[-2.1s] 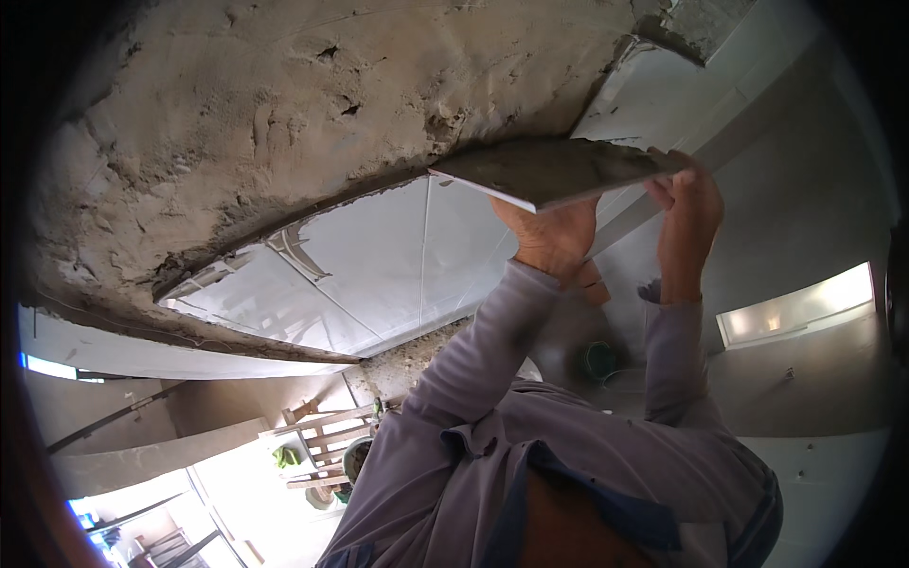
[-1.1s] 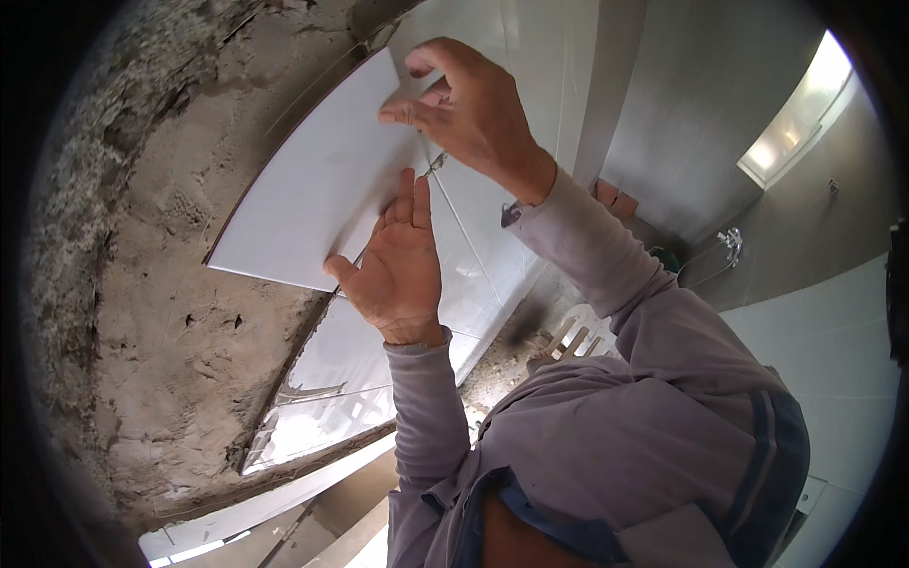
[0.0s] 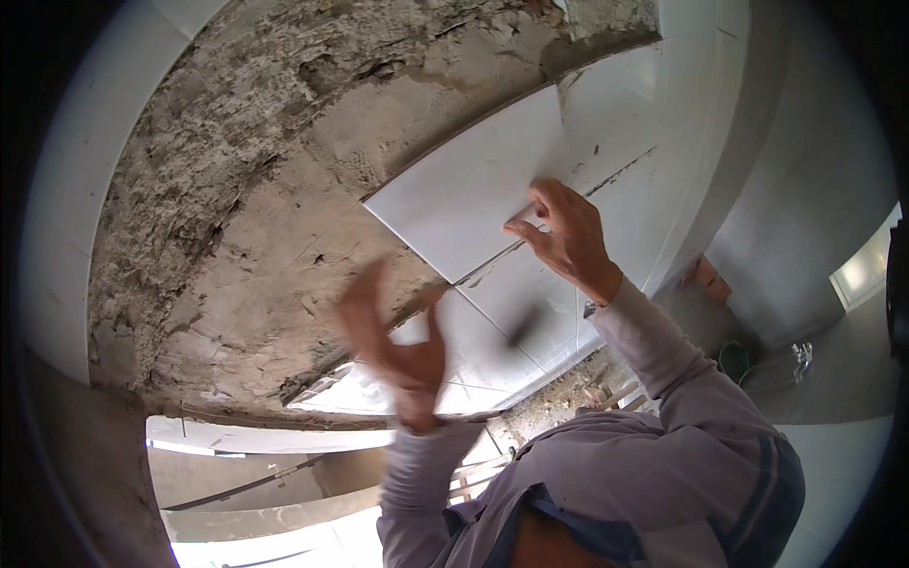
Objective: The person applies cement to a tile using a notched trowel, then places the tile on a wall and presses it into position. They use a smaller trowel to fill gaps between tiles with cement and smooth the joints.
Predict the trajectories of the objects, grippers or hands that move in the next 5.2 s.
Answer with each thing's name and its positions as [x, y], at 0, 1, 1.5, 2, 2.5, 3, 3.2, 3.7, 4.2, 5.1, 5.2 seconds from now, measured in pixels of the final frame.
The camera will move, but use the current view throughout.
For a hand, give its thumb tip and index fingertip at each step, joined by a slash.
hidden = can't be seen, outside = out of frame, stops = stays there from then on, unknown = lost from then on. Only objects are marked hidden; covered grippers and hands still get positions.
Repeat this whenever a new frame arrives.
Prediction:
white ceramic tile: [472, 185] [477, 178] [466, 186] [466, 197] [470, 174] [475, 175] [475, 177] [473, 183] [469, 177] [452, 156] [447, 154]
left hand: [439, 287]/[382, 259] [426, 242]/[353, 225] [442, 247]/[371, 209] [439, 249]/[368, 182] [430, 259]/[351, 180] [431, 252]/[354, 174] [434, 257]/[353, 180] [419, 261]/[330, 189] [414, 253]/[335, 178] [534, 222]/[566, 159] [542, 216]/[561, 157]
right hand: [510, 230]/[529, 196] [499, 226]/[529, 200] [515, 232]/[538, 210] [509, 231]/[535, 207] [491, 253]/[543, 203] [557, 216]/[571, 247] [604, 221]/[604, 255] [540, 228]/[552, 233] [512, 237]/[527, 234] [523, 231]/[531, 230] [516, 225]/[526, 224]

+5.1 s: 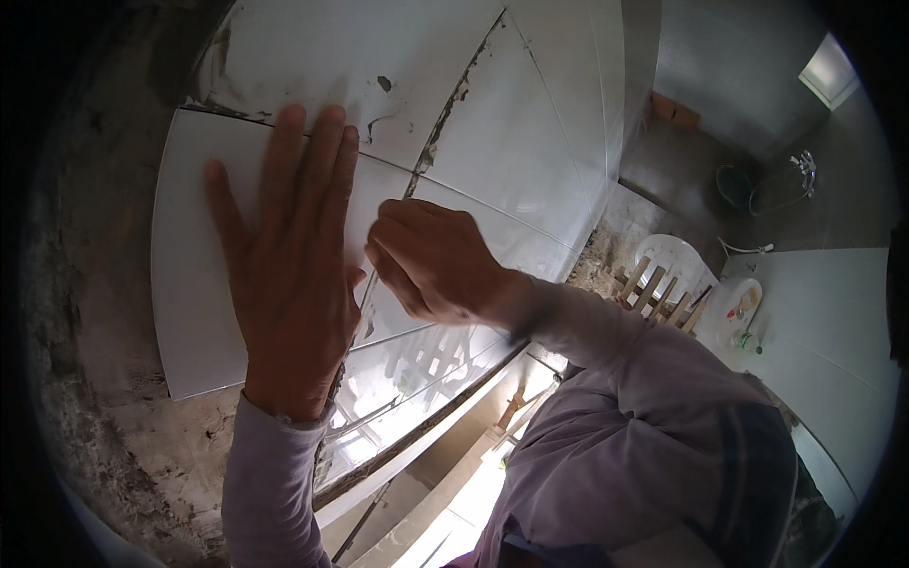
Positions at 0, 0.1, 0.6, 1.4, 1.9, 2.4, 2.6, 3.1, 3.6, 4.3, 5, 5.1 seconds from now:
white ceramic tile: [213, 263] [209, 263] [283, 234] [282, 243] [288, 231] [293, 213] [283, 219] [298, 225] [285, 241] [284, 250] stops
left hand: [369, 241]/[347, 132] [372, 229]/[340, 134] [409, 232]/[397, 165] [412, 209]/[396, 150] [414, 208]/[400, 142] [382, 331]/[321, 390] [367, 318]/[353, 330] [367, 313]/[369, 328] [367, 322]/[361, 340] [219, 398]/[202, 411] [214, 394]/[181, 408] [221, 379]/[188, 394]
right hand: [373, 248]/[379, 245] [362, 245]/[370, 239] [374, 211]/[395, 217] [246, 93]/[211, 99] [241, 75]/[204, 74] [257, 83]/[191, 70] [262, 76]/[199, 59] [265, 82]/[208, 66] [255, 95]/[194, 83] [263, 70]/[191, 47] [408, 135]/[398, 127] [348, 99]/[300, 86]

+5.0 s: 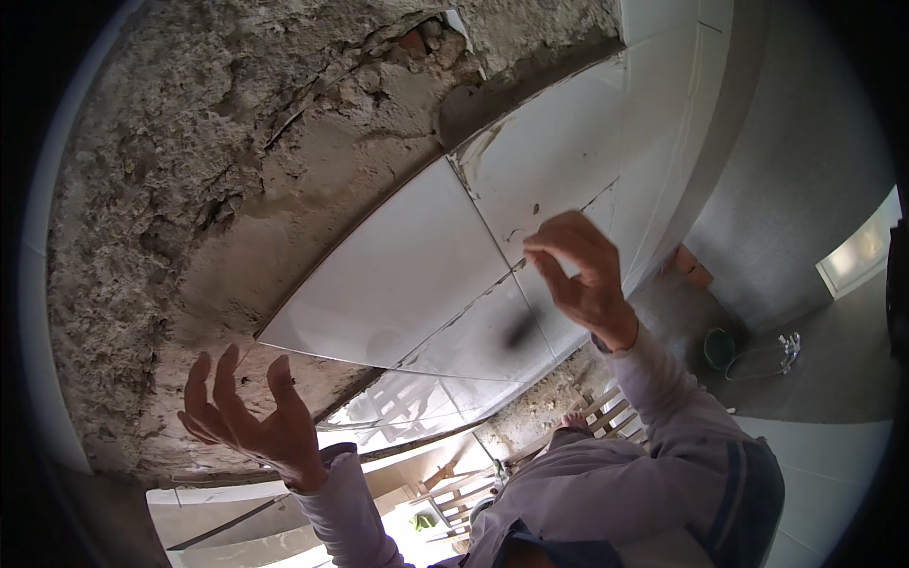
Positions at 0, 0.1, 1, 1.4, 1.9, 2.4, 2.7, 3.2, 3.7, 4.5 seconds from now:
white ceramic tile: [398, 273] [398, 273] [383, 268] [372, 260] [387, 259] [399, 261] [396, 260] [398, 262] [377, 293] [402, 276]
left hand: [286, 355]/[232, 346] [300, 346]/[247, 339] [494, 334]/[501, 278] [489, 328]/[504, 271] [491, 309]/[511, 271] [492, 301]/[514, 268] [496, 311]/[514, 269] [495, 301]/[515, 268] unknown
right hand: [528, 251]/[529, 245] [516, 213]/[508, 196] [452, 161]/[455, 156] [444, 154]/[462, 158] [445, 164]/[452, 149] [460, 175]/[455, 148] [457, 172]/[452, 147] [461, 165]/[455, 150] [456, 145]/[463, 146] [507, 313]/[497, 267]

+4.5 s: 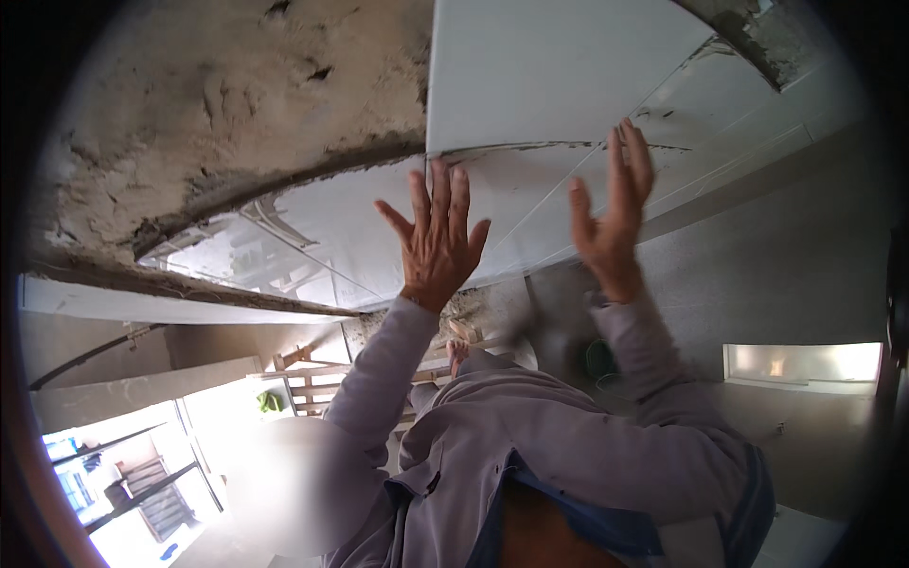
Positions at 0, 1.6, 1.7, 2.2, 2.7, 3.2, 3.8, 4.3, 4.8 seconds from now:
small putty knife trowel: hidden [370, 374] [354, 368] [362, 400] [372, 433] [354, 423] [281, 409] [735, 149] [702, 107]
left hand: [487, 224]/[458, 171] [443, 423]/[434, 424] [445, 422]/[436, 423] [446, 416]/[439, 419] [442, 420]/[437, 422] [445, 420]/[437, 423] [385, 416]/[371, 407] [433, 147]/[371, 44] [487, 53]/outside
right hand: [577, 179]/[616, 130] [372, 366]/[369, 366] [361, 361]/[358, 359] [368, 430]/[368, 429] [367, 437]/[369, 434] [347, 417]/[354, 420] [315, 384]/[298, 390] [746, 219]/[710, 146] [678, 138]/[710, 109]

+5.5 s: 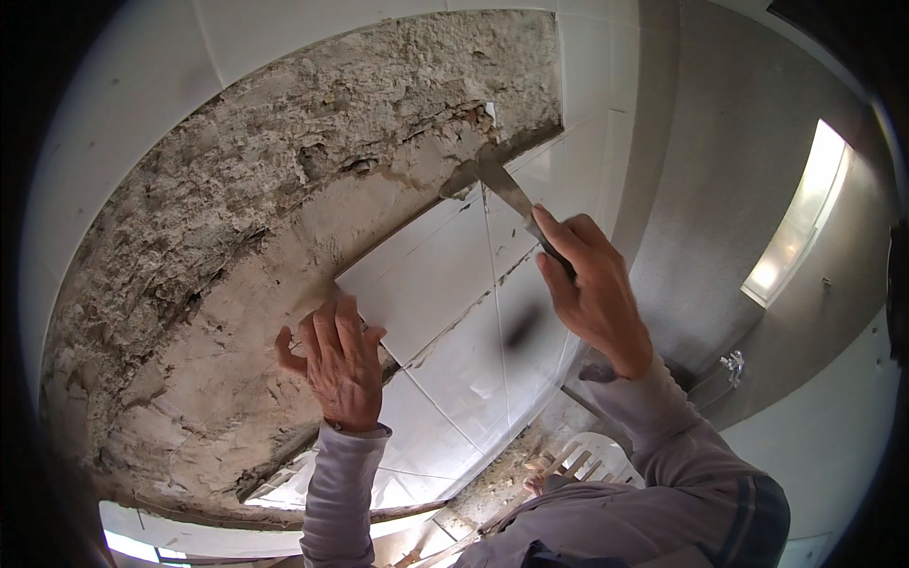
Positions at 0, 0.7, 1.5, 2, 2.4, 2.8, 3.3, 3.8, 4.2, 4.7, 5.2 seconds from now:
small putty knife trowel: [525, 213] [480, 244] [502, 206] [456, 250] [453, 272] [452, 254] [445, 262] [501, 199] [444, 261] [437, 293] [460, 275]
left hand: [378, 322]/[347, 296] [377, 327]/[357, 292] [375, 326]/[358, 289] [377, 325]/[360, 288] [379, 329]/[358, 290] [380, 326]/[356, 280] [378, 327]/[354, 282] [377, 329]/[353, 282] [381, 329]/[351, 285] stops
right hand: [545, 258]/[535, 218] [503, 286]/[487, 239] [515, 237]/[515, 205] [466, 295]/[464, 238] [486, 313]/[466, 267] [485, 291]/[460, 250] [489, 285]/[465, 241] [516, 234]/[509, 199] [462, 301]/[447, 246] [473, 326]/[449, 280] [487, 290]/[462, 241]

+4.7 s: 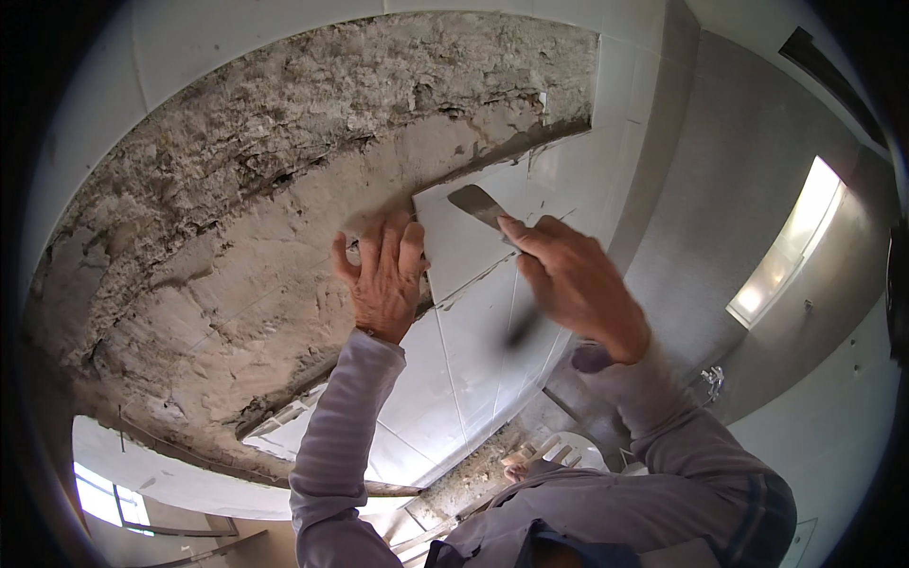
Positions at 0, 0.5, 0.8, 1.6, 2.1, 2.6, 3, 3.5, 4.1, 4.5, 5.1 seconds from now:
small putty knife trowel: [498, 222] [523, 206] [568, 163] [526, 176] [486, 207] [487, 193] [495, 182] [589, 179] [545, 208] [503, 326] [477, 515]
left hand: [425, 267]/[415, 224] [424, 267]/[416, 218] [425, 266]/[419, 211] [428, 263]/[420, 218] [429, 261]/[419, 219] [429, 262]/[418, 219] [430, 263]/[419, 222] [416, 228]/[394, 197] [395, 212]/[377, 177] [451, 477]/[442, 472] [562, 517]/[539, 527]
right hand: [525, 254]/[511, 212] [544, 220]/[527, 182] [586, 176]/[574, 157] [538, 194]/[525, 172] [503, 237]/[487, 191] [518, 221]/[501, 189] [530, 220]/[509, 188] [603, 209]/[592, 176] [552, 249]/[552, 215] [514, 351]/[505, 329] [481, 510]/[474, 507]

